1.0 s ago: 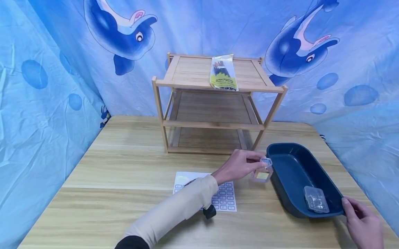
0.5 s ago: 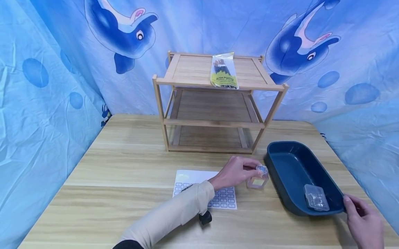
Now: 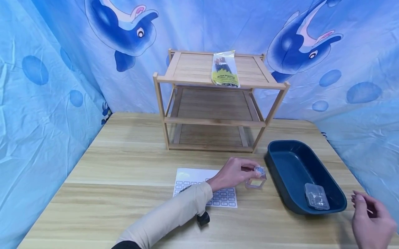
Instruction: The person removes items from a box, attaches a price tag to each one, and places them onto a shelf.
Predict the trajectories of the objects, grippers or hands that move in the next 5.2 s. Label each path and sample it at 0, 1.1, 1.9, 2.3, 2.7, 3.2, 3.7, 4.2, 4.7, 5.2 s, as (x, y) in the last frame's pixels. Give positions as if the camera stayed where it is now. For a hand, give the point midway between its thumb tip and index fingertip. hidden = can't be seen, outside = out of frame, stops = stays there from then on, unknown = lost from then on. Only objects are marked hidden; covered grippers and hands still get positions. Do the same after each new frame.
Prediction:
left hand: (258, 173) (253, 170) (200, 160) (191, 163) (184, 164) (180, 167) stops
right hand: (359, 193) (304, 184) (238, 191) (228, 191) (222, 185) (221, 179) stops

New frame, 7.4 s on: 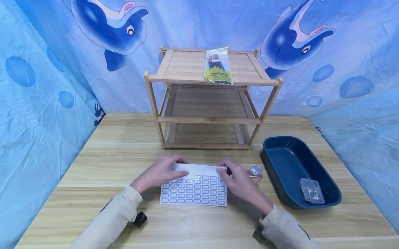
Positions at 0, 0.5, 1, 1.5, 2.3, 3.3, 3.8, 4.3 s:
left hand: (184, 170) (190, 179) (192, 177) (192, 178) (194, 178) (195, 177) stops
right hand: (214, 171) (214, 170) (207, 174) (198, 181) stops

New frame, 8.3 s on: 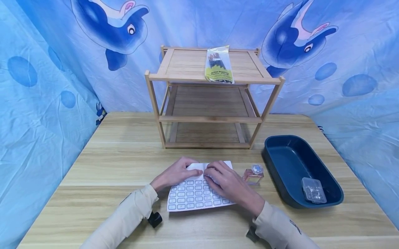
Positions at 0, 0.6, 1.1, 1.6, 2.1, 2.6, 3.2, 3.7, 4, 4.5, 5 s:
small blue-bordered price sticker: (206, 174) (207, 176) (210, 178) (211, 176) (211, 176) (211, 177) (209, 177) (211, 166) (212, 165) (217, 167) (226, 169)
left hand: (198, 175) (199, 178) (196, 177) (196, 178) (197, 179) (198, 174) (203, 178) (204, 168) (206, 168) (211, 170) (220, 172)
right hand: (201, 179) (202, 181) (204, 180) (205, 177) (206, 176) (207, 177) (207, 176) (211, 168) (213, 168) (219, 171) (229, 174)

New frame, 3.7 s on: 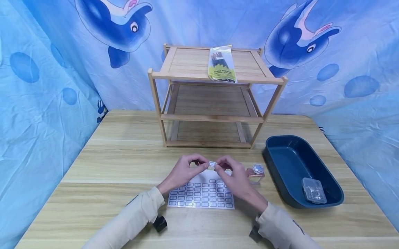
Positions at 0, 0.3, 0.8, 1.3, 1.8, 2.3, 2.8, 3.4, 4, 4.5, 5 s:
small blue-bordered price sticker: (212, 165) (214, 164) (218, 166) (228, 168) (236, 172) (244, 176) (252, 179) (256, 178) stops
left hand: (205, 167) (207, 167) (212, 169) (222, 171) (230, 174) (239, 180) (247, 182) (250, 182) stops
right hand: (212, 167) (214, 167) (220, 170) (230, 174) (238, 177) (248, 181) (255, 183) (259, 182) stops

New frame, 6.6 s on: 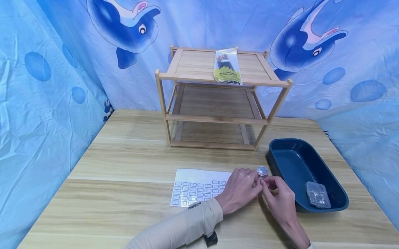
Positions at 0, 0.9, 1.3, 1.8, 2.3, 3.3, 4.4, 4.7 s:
small glass perfume bottle: (260, 176) (260, 176) (260, 176) (260, 176) (260, 177) (260, 177) (251, 180) (249, 180)
small blue-bordered price sticker: (260, 178) (260, 178) (259, 178) (260, 179) (260, 179) (260, 180) (252, 177) (250, 177)
left hand: (256, 184) (255, 182) (253, 179) (253, 178) (254, 178) (254, 179) (245, 178) (243, 177)
right hand: (262, 183) (262, 183) (262, 183) (263, 183) (264, 183) (262, 184) (253, 182) (252, 182)

